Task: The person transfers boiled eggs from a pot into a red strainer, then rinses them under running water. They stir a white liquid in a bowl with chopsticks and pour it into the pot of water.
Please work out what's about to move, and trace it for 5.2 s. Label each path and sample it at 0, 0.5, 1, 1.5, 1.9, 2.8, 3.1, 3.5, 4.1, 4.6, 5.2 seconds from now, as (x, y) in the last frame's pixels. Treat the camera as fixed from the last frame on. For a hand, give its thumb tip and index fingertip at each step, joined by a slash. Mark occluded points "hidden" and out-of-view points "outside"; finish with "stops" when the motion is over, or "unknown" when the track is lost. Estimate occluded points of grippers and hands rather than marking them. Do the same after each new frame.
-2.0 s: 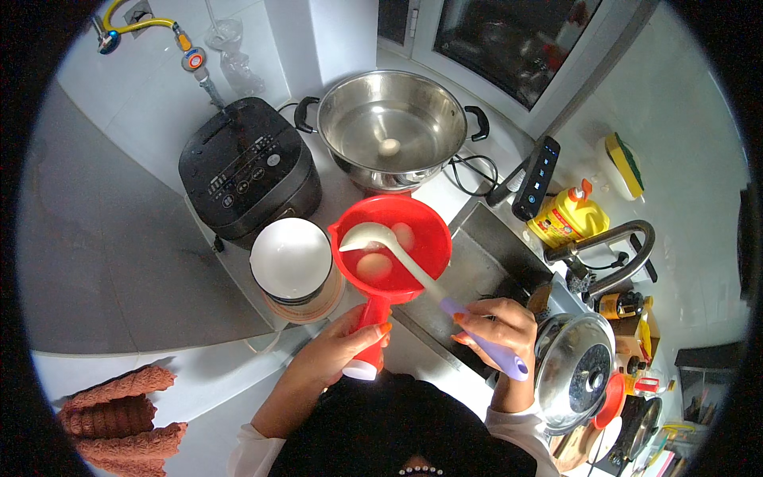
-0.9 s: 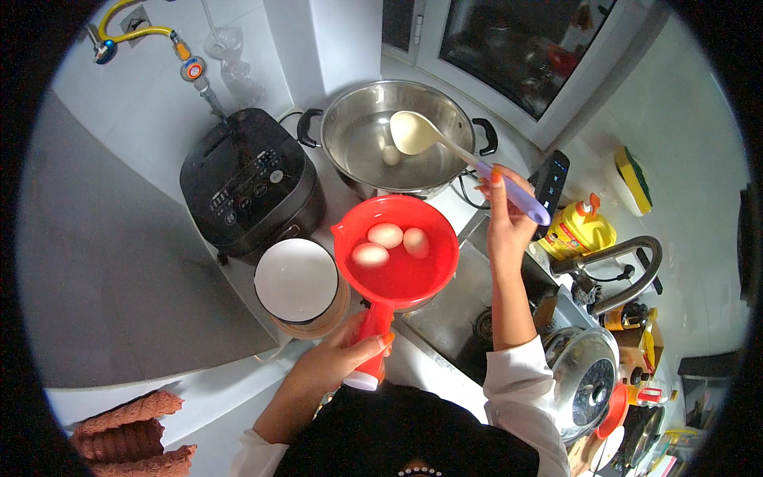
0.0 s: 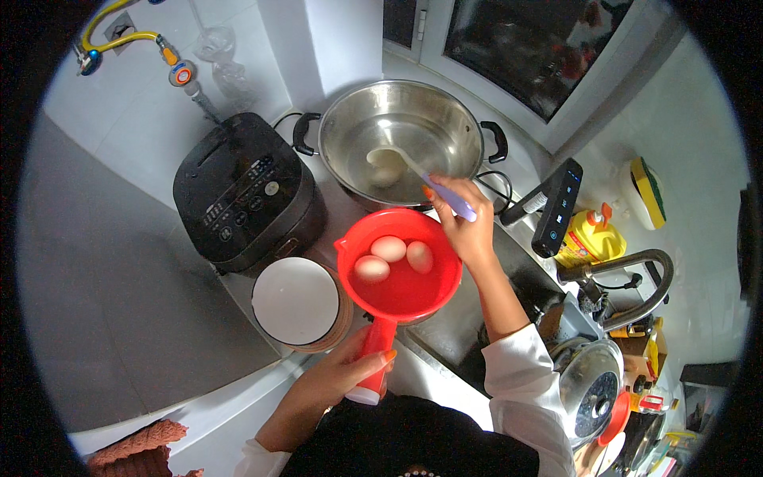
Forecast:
red plastic scoop with handle: (399, 267) (400, 271) (396, 277) (395, 280) (395, 282) (402, 291) (402, 297) (404, 300) (412, 304) (409, 318) (404, 323)
cream ladle with purple handle: (421, 174) (414, 206) (423, 220) (457, 196) (473, 185) (493, 295) (482, 322) (462, 333) (496, 321) (512, 297) (477, 282)
boiled egg: (385, 175) (385, 180) (386, 185) (386, 191) (397, 179) (415, 291) (411, 310) (377, 299) (386, 298) (385, 309) (384, 313)
boiled egg: (371, 268) (373, 273) (369, 280) (367, 285) (368, 285) (374, 293) (374, 299) (404, 313) (411, 314) (409, 328) (407, 330)
boiled egg: (389, 248) (389, 253) (386, 259) (384, 263) (385, 263) (382, 272) (387, 277) (401, 286) (413, 284) (411, 297) (408, 301)
boiled egg: (420, 256) (420, 261) (417, 266) (417, 270) (418, 270) hidden hidden (426, 294) (439, 304) (434, 318) (432, 320)
left hand: (391, 352)/(393, 339) (389, 357)/(392, 345) (389, 362)/(392, 357) (389, 365)/(393, 354) (389, 366)/(393, 355) (392, 372)/(397, 361) (393, 377)/(399, 366) (389, 377)/(395, 366) (393, 389)/(393, 361) (382, 402)/(385, 370) (377, 409)/(381, 374)
right hand: (434, 196)/(436, 181) (426, 236)/(427, 211) (435, 244)/(438, 230) (496, 195)/(487, 195) (527, 186)/(511, 188) (544, 310)/(539, 297) (511, 350)/(516, 335) (476, 384)/(488, 369) (507, 375)/(517, 356) (510, 339)/(519, 331) (468, 316)/(471, 306)

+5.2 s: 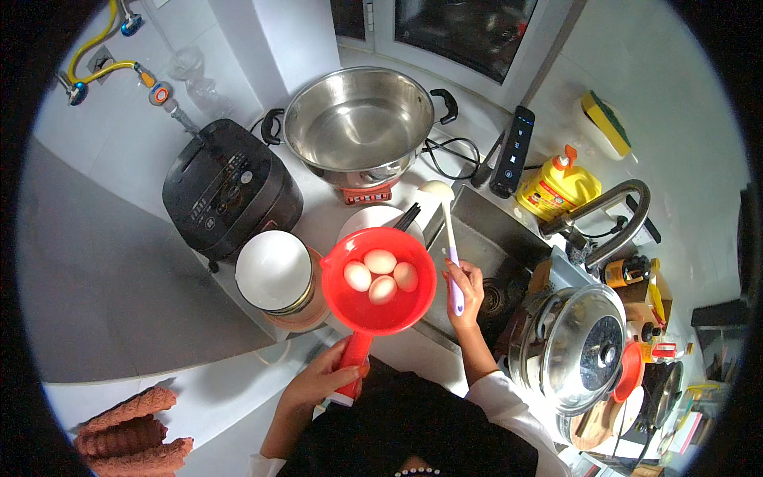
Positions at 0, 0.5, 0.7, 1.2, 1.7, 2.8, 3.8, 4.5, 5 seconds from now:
cream ladle with purple handle: (451, 241) (443, 240) (440, 242) (430, 250) (422, 250) (422, 249) (441, 246) (434, 326) (412, 353)
boiled egg: (405, 277) (403, 269) (398, 266) (399, 264) (397, 263) (397, 265) (401, 266) (402, 260) (418, 277)
left hand: (361, 371)/(365, 338) (357, 368)/(359, 332) (355, 365)/(352, 331) (356, 365)/(355, 331) (355, 363)/(356, 332) (354, 363)/(354, 332) (357, 371)/(357, 334) (348, 383)/(353, 339) (363, 392)/(367, 347)
right hand: (448, 276)/(448, 264) (441, 276)/(436, 261) (442, 279)/(437, 265) (434, 291)/(425, 271) (417, 287)/(423, 277) (412, 279)/(412, 269) (429, 278)/(429, 268) (454, 362)/(446, 349) (450, 379)/(437, 368)

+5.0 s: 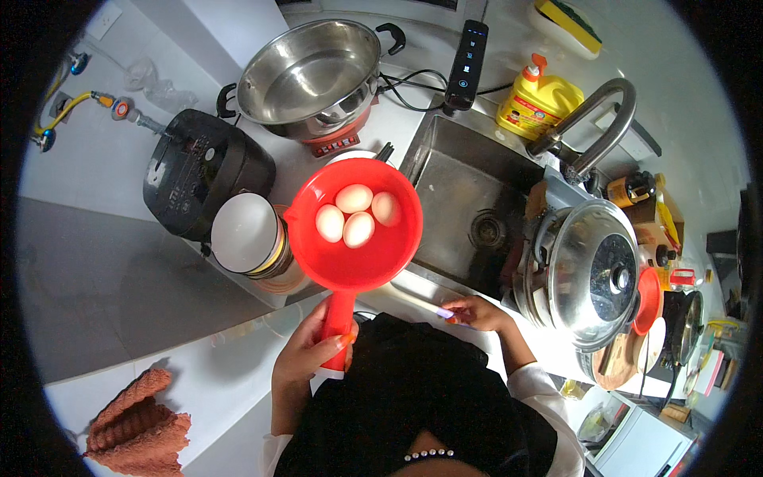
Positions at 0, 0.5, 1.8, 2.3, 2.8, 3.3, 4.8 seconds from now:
red plastic scoop with handle: (354, 225) (387, 239) (430, 258) (432, 255) (428, 246) (424, 230) (428, 215)
boiled egg: (330, 223) (363, 231) hidden hidden hidden (411, 237) (421, 214)
boiled egg: (358, 229) (391, 243) hidden hidden hidden (436, 255) (443, 232)
boiled egg: (354, 198) (390, 211) hidden hidden hidden (409, 213) (422, 191)
boiled egg: (386, 209) (421, 227) hidden hidden hidden (439, 216) (445, 207)
left hand: (344, 342)/(348, 293) (366, 352)/(373, 303) (372, 331)/(391, 294) (375, 328)/(394, 292) (376, 321)/(393, 283) (376, 309)/(392, 273) (321, 168)/(330, 163)
right hand: (456, 321)/(441, 310) (450, 315)/(441, 301) (422, 262)/(426, 231) (403, 271)/(418, 233) (437, 258)/(436, 239) (459, 215)/(472, 203) (466, 202)/(472, 210)

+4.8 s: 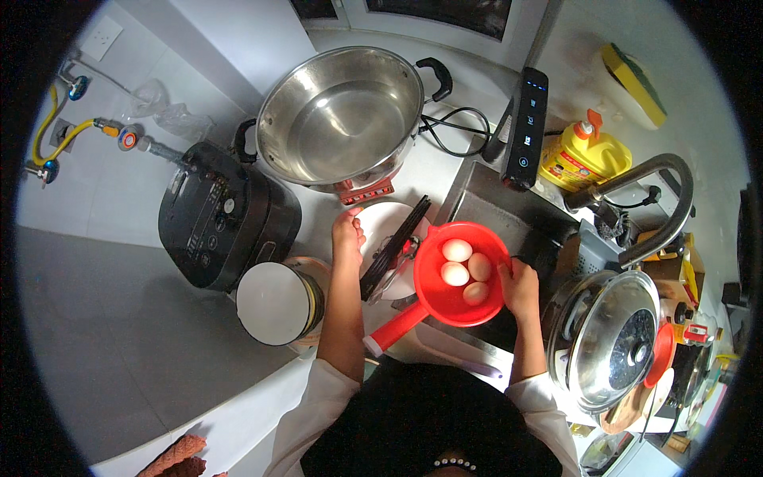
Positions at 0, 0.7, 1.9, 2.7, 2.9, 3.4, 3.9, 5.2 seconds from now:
left hand: (350, 214)/(359, 208) (349, 207)/(357, 201) (369, 202)/(378, 197) (369, 200)/(376, 197) (371, 197)/(377, 193) (376, 208)/(384, 202) (370, 201)/(378, 191) (382, 200)/(389, 195)

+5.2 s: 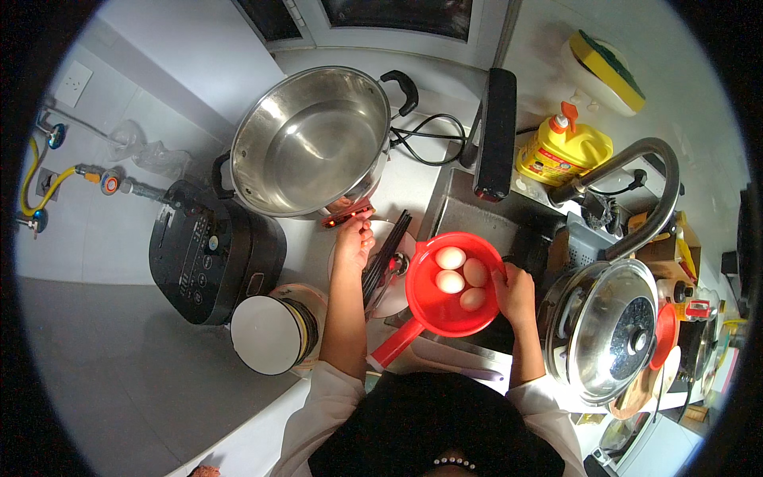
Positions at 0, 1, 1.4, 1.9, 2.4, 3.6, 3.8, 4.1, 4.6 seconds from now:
red plastic scoop with handle: (454, 284) (457, 287) (466, 291) (474, 301) (469, 298) (466, 301) (467, 301) (466, 300) (462, 296)
boiled egg: (449, 281) (454, 284) (461, 288) (467, 305) hidden hidden hidden hidden hidden
boiled egg: (472, 299) (476, 303) (485, 308) (491, 316) hidden hidden hidden hidden hidden
boiled egg: (449, 258) (455, 260) (465, 261) (469, 277) hidden hidden hidden hidden hidden
boiled egg: (475, 273) (481, 275) (490, 280) (494, 290) hidden hidden hidden hidden hidden
left hand: (363, 218)/(370, 212) (382, 257)/(392, 251) (413, 315)/(423, 323) (443, 366)/(446, 340) (440, 364)/(445, 341) (438, 367)/(442, 343) (439, 367)/(444, 344) (440, 366)/(442, 345) (434, 363)/(439, 341)
right hand: (495, 271)/(500, 276) (500, 274)/(504, 278) (510, 278)/(514, 283) (511, 286)/(511, 287) (464, 318)/(462, 298) (463, 299)/(473, 266) (450, 308)/(463, 267) (444, 322)/(433, 300) (475, 321)/(469, 322)

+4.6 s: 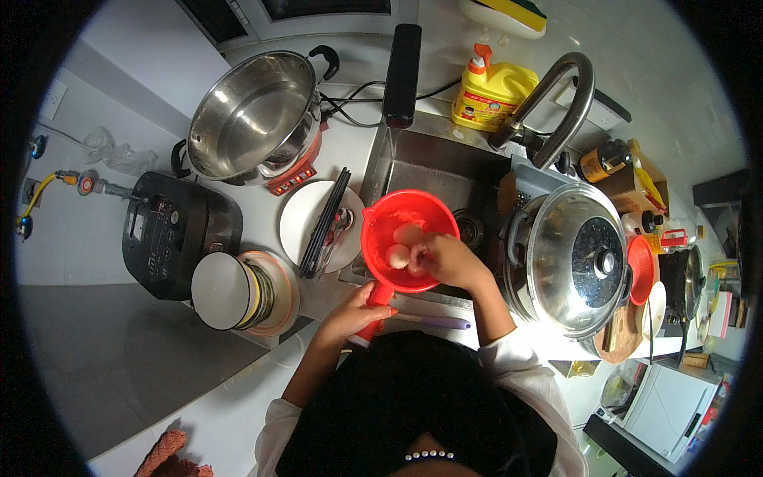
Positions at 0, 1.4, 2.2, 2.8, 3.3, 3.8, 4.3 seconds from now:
red plastic scoop with handle: (409, 241) (404, 238) (403, 238) (396, 233) (403, 230) (401, 228) (397, 226)
left hand: (391, 311)/(394, 290) (390, 310)/(391, 290) (392, 307)/(392, 288) (387, 304)/(388, 284) (397, 301)/(391, 287) (398, 295)/(393, 276) (389, 291)/(384, 271)
right hand: (424, 262)/(417, 263) (426, 258)/(416, 259) (393, 265)/(379, 235) (415, 250)/(408, 236) (384, 247)/(399, 205) (376, 239)/(395, 203) (376, 235)/(395, 199)

